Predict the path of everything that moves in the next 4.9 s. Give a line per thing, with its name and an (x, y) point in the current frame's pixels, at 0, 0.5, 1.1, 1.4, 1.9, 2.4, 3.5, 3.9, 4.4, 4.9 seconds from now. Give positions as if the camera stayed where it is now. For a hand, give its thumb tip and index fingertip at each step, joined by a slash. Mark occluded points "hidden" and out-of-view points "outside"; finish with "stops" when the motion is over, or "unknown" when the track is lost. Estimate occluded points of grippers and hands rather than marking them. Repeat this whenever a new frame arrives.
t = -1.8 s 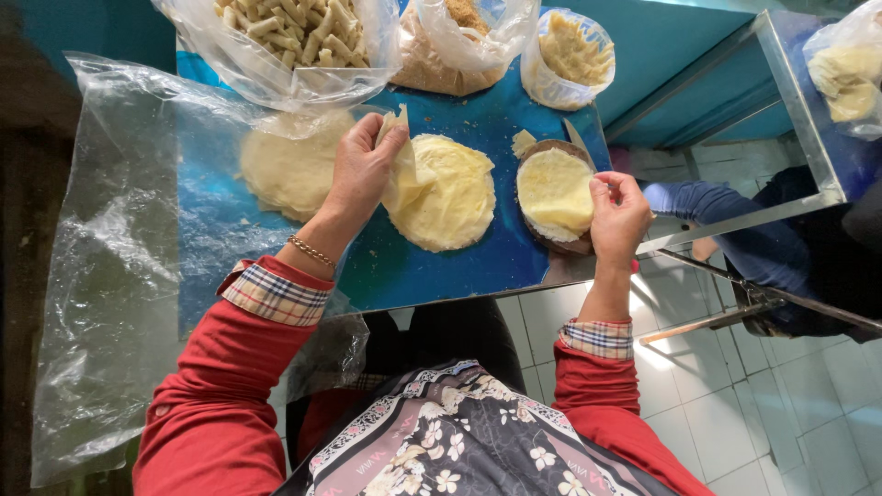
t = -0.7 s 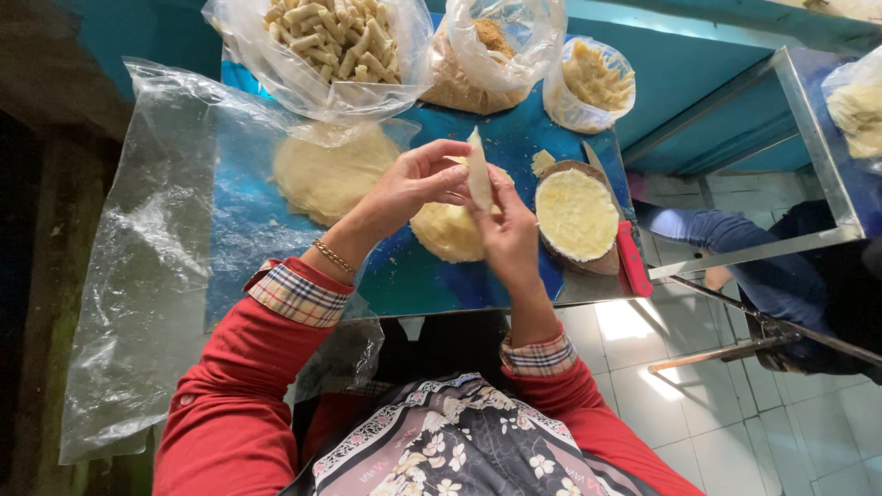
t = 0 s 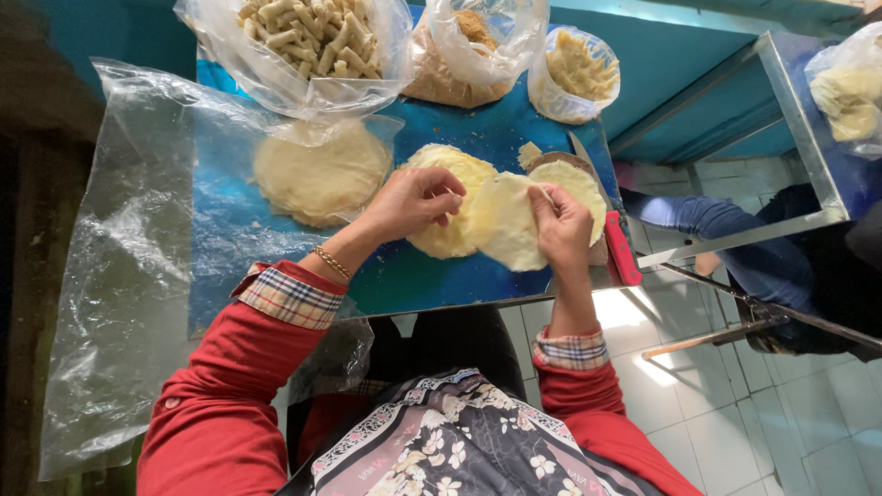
thin round pale yellow wrapper: (511, 220) (558, 202) (560, 204) (559, 205) (559, 200) (561, 193) (562, 182) (556, 204) (566, 207) (566, 207)
left hand: (456, 201)/(458, 201) (451, 200)/(454, 201) (449, 198)/(453, 199) (449, 197)/(453, 199) (450, 199)/(455, 199) (450, 198)/(454, 199) (451, 197)/(455, 198) (452, 198)/(456, 199) (451, 197)/(455, 198) (426, 150)/(430, 147)
right hand: (533, 187)/(530, 187) (582, 162)/(581, 165) (584, 165)/(589, 165) (583, 161)/(585, 161) (591, 151)/(589, 154) (587, 156)/(587, 153) (587, 147)/(586, 146) (591, 173)/(594, 173) (590, 186)/(608, 169) (465, 241)/(468, 218)

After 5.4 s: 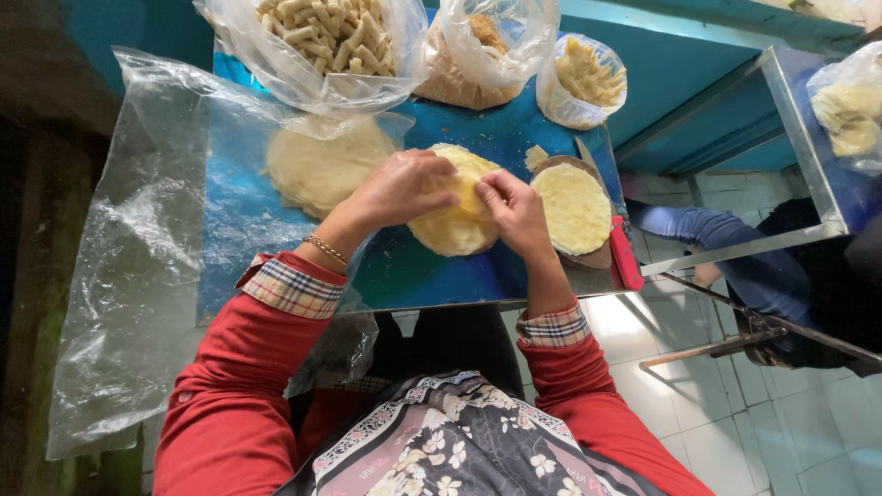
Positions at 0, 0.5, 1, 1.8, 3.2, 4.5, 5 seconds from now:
thin round pale yellow wrapper: (464, 190) (510, 153) (460, 150) (463, 174) (466, 184) (465, 195) (606, 185)
left hand: (452, 193)/(448, 176) (457, 158)/(460, 156) (454, 155)/(449, 152) (457, 165)/(453, 171) (470, 174)/(459, 159) (462, 157)/(468, 159) (401, 109)/(412, 100)
right hand: (478, 184)/(476, 183) (519, 137)/(511, 128) (479, 168)/(468, 153) (480, 173)/(478, 172) (489, 161)/(482, 163) (493, 164)/(487, 158) (631, 158)/(628, 147)

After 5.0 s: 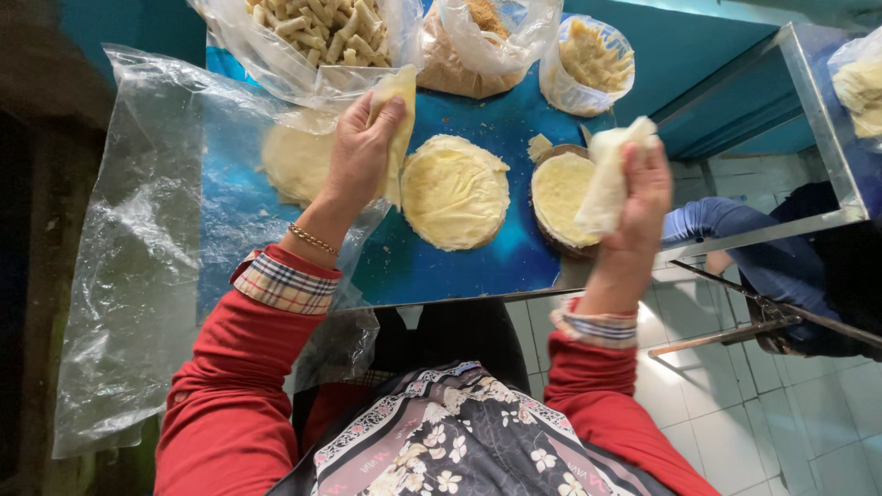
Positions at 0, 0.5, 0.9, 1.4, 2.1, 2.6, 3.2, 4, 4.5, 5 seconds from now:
thin round pale yellow wrapper: (611, 175) (572, 185) (574, 189) (574, 204) stops
thin round pale yellow wrapper: (394, 131) (404, 143) (403, 143) (430, 171) (467, 180) (464, 186) (491, 196) (458, 164) (461, 153) (456, 188)
left hand: (400, 99)/(412, 90) (407, 113)/(417, 106) (405, 113)/(416, 106) (436, 148)/(452, 143) (475, 172)/(463, 162) (466, 156)/(461, 153) (466, 178)/(468, 181) (459, 180)/(470, 140) (464, 189)/(474, 121) (456, 172)/(474, 119)
right hand: (639, 146)/(636, 133) (560, 195)/(563, 183) (568, 221)/(561, 209) (540, 211)/(554, 187) (493, 165)/(490, 151) (504, 170)/(497, 164) (504, 162)/(504, 159) (498, 170)/(515, 147) (472, 182)/(479, 180) (492, 173)/(491, 178)

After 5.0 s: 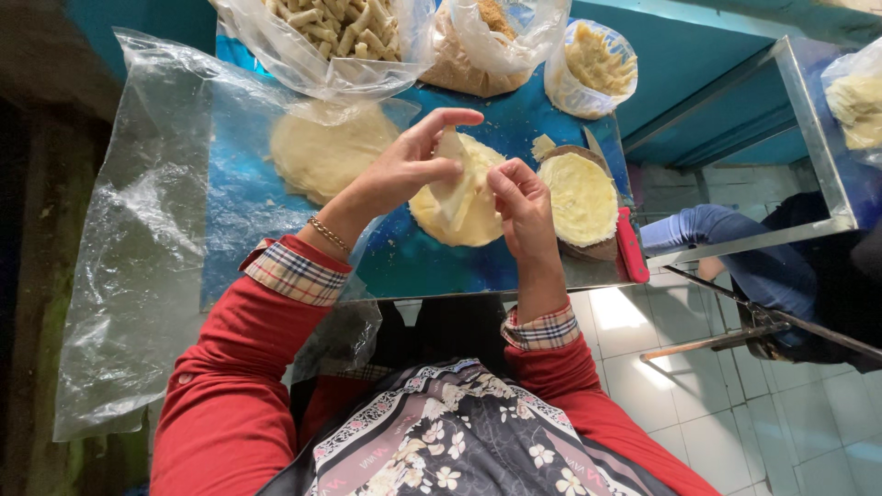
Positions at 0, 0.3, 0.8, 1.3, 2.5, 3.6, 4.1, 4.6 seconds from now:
thin round pale yellow wrapper: (459, 186) (464, 205) (463, 202) (471, 189) (465, 212) (566, 197) (602, 151) (561, 195)
thin round pale yellow wrapper: hidden hidden hidden hidden hidden (481, 216) (486, 218) (504, 233)
left hand: (460, 170)/(479, 118) (462, 184)/(480, 115) (465, 186)/(476, 120) (453, 179)/(471, 109) (485, 203)/(514, 166) (477, 210)/(480, 192) (501, 204)/(507, 170) (487, 233)/(498, 220)
right hand: (495, 172)/(493, 177) (487, 168)/(483, 174) (471, 181)/(465, 180) (508, 164)/(500, 171) (521, 198)/(485, 183) (585, 160)/(585, 160) (614, 119)/(607, 119) (546, 203)/(553, 193)

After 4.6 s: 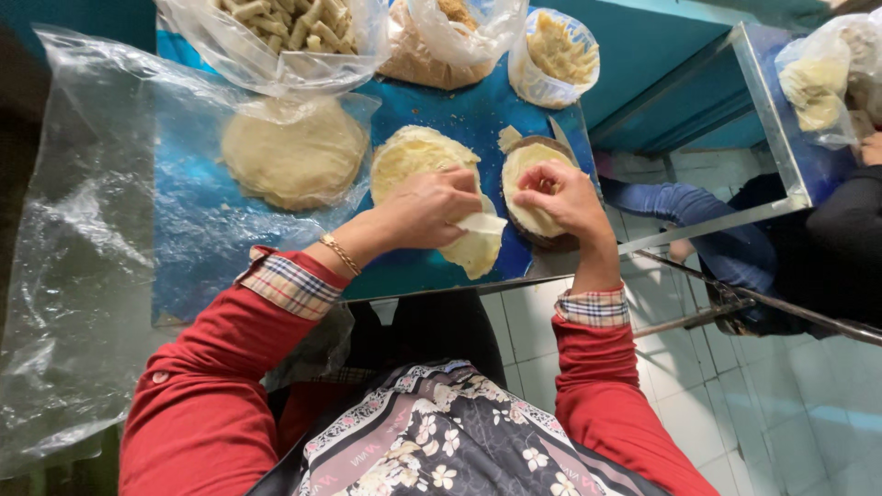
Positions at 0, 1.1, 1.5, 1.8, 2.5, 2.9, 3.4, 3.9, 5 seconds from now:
thin round pale yellow wrapper: (477, 227) (488, 242) (488, 241) (489, 239) (502, 220) (495, 205) (542, 181) (541, 183) (551, 189)
thin round pale yellow wrapper: (473, 249) (473, 249) (473, 249) (473, 249) (473, 249) (473, 249) (473, 249) (469, 236) (453, 234)
small torn wrapper scrap: hidden hidden hidden (538, 180) (487, 132) stops
left hand: (460, 228)/(471, 214) (479, 242)/(486, 231) (479, 241)/(485, 231) (476, 243)/(486, 231) (496, 215)/(507, 204) (501, 181)/(503, 195) (480, 166)/(490, 159) (455, 179)/(452, 173) (451, 219)/(452, 203)
right hand: (518, 195)/(524, 185) (523, 199)/(526, 187) (522, 198)/(527, 190) (542, 168)/(543, 166) (530, 109)/(519, 100) (538, 177)/(533, 171) (565, 142)/(568, 146) (568, 153)/(573, 148) (458, 198)/(459, 170)

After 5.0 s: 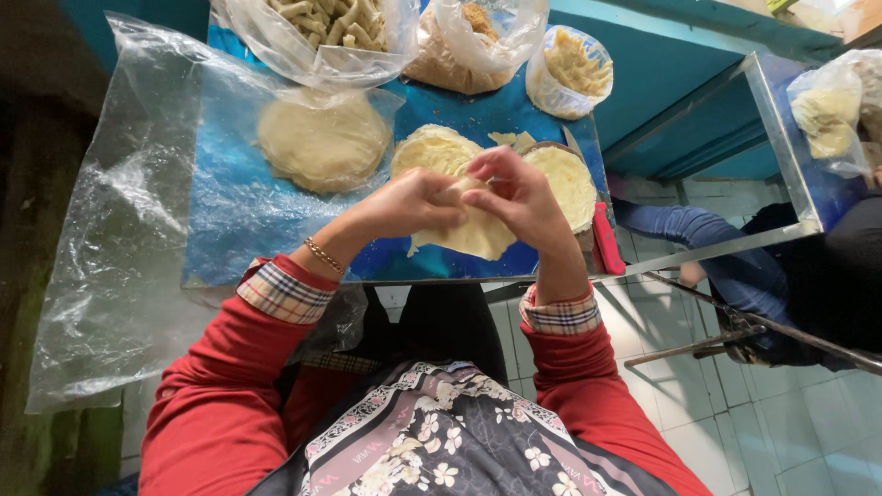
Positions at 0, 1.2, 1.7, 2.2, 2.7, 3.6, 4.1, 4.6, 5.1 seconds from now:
thin round pale yellow wrapper: (466, 223) (320, 134) stops
thin round pale yellow wrapper: (436, 154) (436, 154) (446, 174) (445, 175) (447, 169) (458, 161) (452, 187) (437, 181) (455, 182)
left hand: (464, 219)/(466, 205) (410, 163)/(411, 159) (432, 207)/(434, 196) (439, 192)/(434, 186) (432, 209)/(438, 139) (442, 170)/(440, 153) (445, 167)/(443, 167) (430, 163)/(424, 164) (450, 181)/(439, 175)
right hand: (472, 199)/(474, 172) (431, 212)/(433, 195) (453, 209)/(460, 203) (456, 210)/(454, 183) (456, 161)/(454, 157) (462, 118)/(469, 117) (471, 171)/(459, 169) (450, 199)/(457, 180) (464, 194)/(467, 189)

